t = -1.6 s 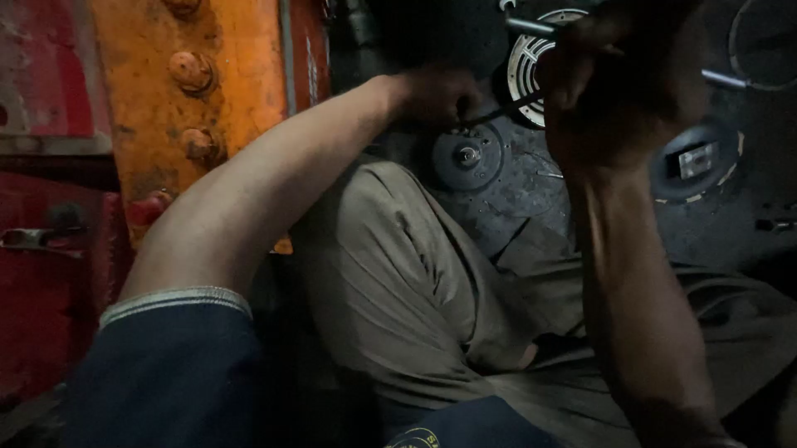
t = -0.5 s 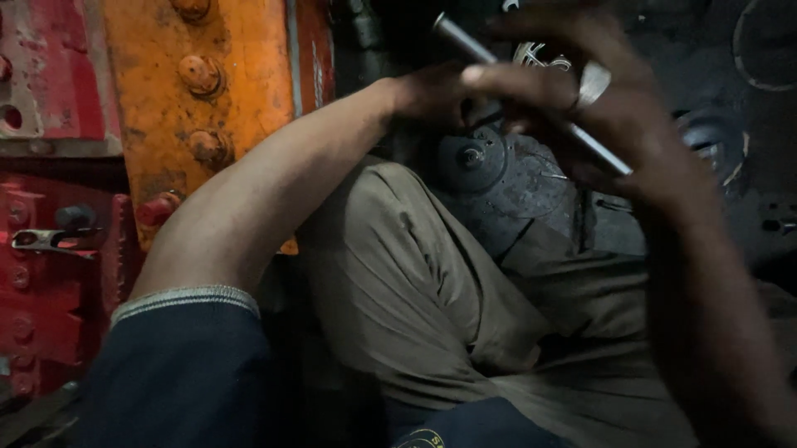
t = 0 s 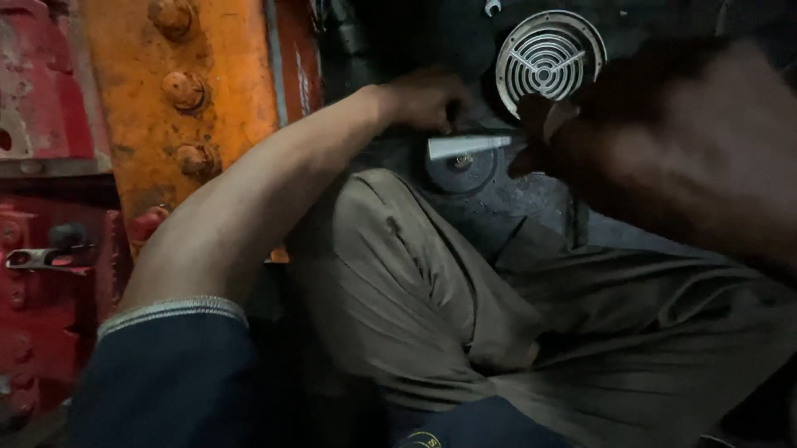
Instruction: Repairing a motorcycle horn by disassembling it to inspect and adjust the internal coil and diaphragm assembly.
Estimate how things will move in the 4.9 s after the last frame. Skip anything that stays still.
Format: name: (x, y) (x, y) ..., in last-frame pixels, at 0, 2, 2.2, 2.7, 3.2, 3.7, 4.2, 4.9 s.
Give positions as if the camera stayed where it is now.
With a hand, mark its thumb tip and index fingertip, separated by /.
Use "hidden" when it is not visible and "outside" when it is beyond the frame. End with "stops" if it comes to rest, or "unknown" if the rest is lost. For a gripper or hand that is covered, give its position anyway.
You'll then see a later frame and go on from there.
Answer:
T-handle socket wrench: (504, 141) (510, 19) (525, 20) (588, 69) (567, 124) (575, 77) (537, 106) (512, 94)
right hand: (569, 170)/(548, 139) (530, 39)/(535, 82) (547, 24)/(538, 87) (570, 39)/(556, 83) (617, 87)/(553, 65) (638, 86)/(596, 55) (615, 100)/(619, 77) (596, 100)/(611, 80)

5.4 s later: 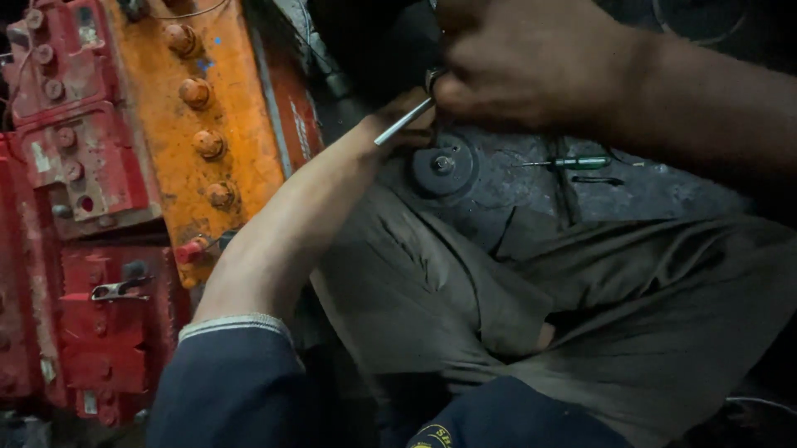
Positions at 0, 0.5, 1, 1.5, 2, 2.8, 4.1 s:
T-handle socket wrench: (426, 106) (428, 95) (444, 83) (442, 91) (426, 102) (431, 82) (632, 175)
round grey horn body: (445, 167) (445, 167) (445, 167) (437, 176) (438, 185) (434, 187) (458, 186)
left hand: (447, 134)/(456, 127) (441, 141)/(451, 135) (429, 146)/(442, 134) (414, 188)/(446, 144) (429, 178)/(453, 130) (412, 185)/(428, 153) (426, 201)/(471, 153)
right hand: (465, 86)/(479, 68) (468, 98)/(490, 77) (494, 103)/(509, 93) (483, 95)/(495, 86) (451, 130)/(465, 105) (441, 118)/(465, 104) (690, 125)/(696, 113)

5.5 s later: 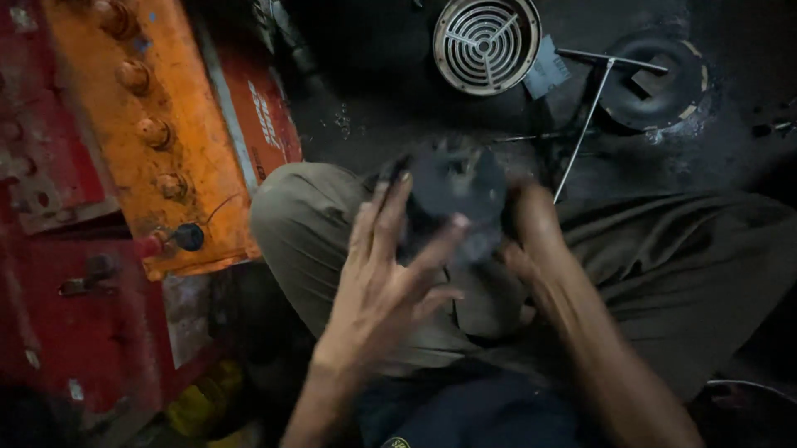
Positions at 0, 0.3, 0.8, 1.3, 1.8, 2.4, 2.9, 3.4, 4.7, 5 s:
round grey horn body: (453, 199) (371, 313) (325, 294) (332, 327) (368, 364) (367, 368) (370, 372) (351, 317) (342, 313) (352, 328)
thin dark test wire: hidden hidden hidden hidden (374, 294) (379, 294) (377, 289) hidden (349, 259) (352, 281)
left hand: (449, 277)/(448, 221) (341, 308)/(349, 273) (290, 305)/(272, 273) (318, 333)/(283, 307) (336, 349)/(326, 340) (336, 353)/(326, 347) (337, 352)/(329, 348) (357, 334)/(331, 316) (346, 329)/(316, 294) (353, 342)/(316, 317)
right hand: (509, 176)/(475, 174) (431, 244)/(413, 271) (419, 177)/(418, 160) (419, 167)/(426, 160) (394, 289)/(379, 283) (398, 289)/(383, 281) (400, 287)/(384, 277) (400, 237)/(401, 235) (368, 261)/(361, 258) (374, 284)/(366, 277)

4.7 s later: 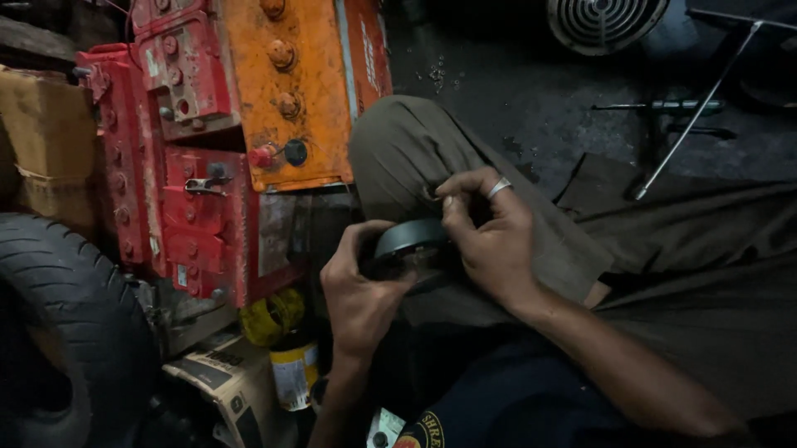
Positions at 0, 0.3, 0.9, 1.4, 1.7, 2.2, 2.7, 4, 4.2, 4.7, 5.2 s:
round grey horn body: (413, 249) (422, 265) (464, 308) (467, 313) (467, 313) (471, 316) (467, 316) (472, 320) stops
thin dark test wire: (431, 194) (430, 217) (480, 249) (476, 249) (476, 246) (482, 257) (480, 250) (487, 252) (482, 256) (497, 254) (480, 262)
left hand: (415, 265)/(391, 226) (420, 280)/(389, 247) (468, 321)/(431, 294) (466, 321)/(436, 300) (473, 329)/(436, 301) (472, 329)/(443, 303) (475, 347)/(442, 301) (469, 334)/(447, 305) (469, 332)/(450, 306) (455, 317)/(455, 308) (452, 317)/(453, 307)
right hand: (450, 199)/(444, 194) (452, 224)/(445, 215) (500, 242)/(487, 240) (516, 242)/(484, 237) (508, 244)/(484, 235) (508, 248)/(493, 244) (505, 251)/(488, 244) (524, 253)/(494, 243) (514, 261)/(485, 252) (523, 250)/(508, 244) (504, 252)/(488, 254)

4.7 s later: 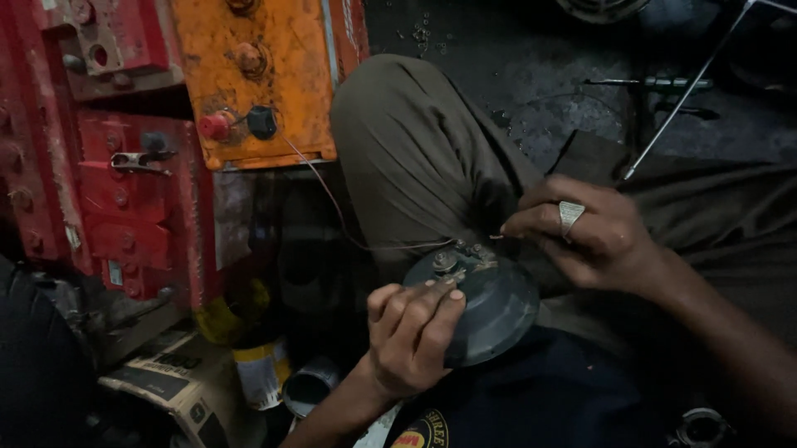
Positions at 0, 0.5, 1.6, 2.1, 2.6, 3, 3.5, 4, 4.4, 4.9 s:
thin dark test wire: (497, 236) (480, 245) hidden hidden hidden (509, 236) (490, 248) (493, 250) (495, 246) (497, 254)
right hand: (523, 232)/(511, 225) (506, 234)/(491, 236) (512, 177)/(498, 165) unknown

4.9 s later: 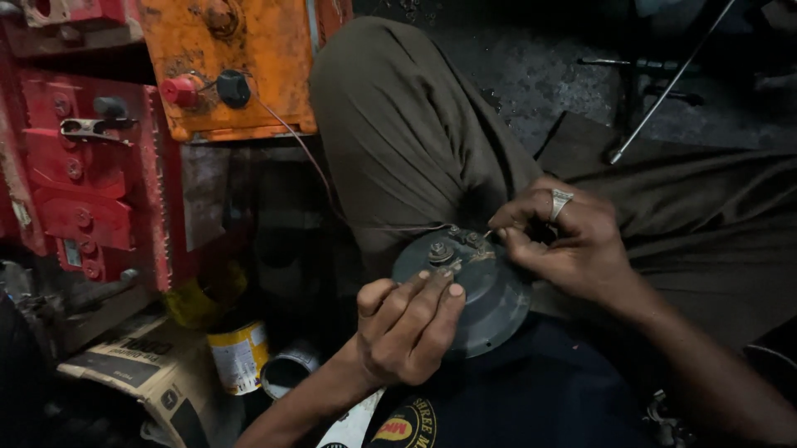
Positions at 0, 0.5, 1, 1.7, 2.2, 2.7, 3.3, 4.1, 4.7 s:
right hand: (507, 228)/(504, 222) (500, 231)/(497, 221) (500, 232)/(493, 223) (499, 238)/(493, 229) (496, 229)/(491, 222) (497, 222)/(493, 215) (509, 228)/(503, 220) (492, 230)/(486, 221) (494, 221)/(490, 211)

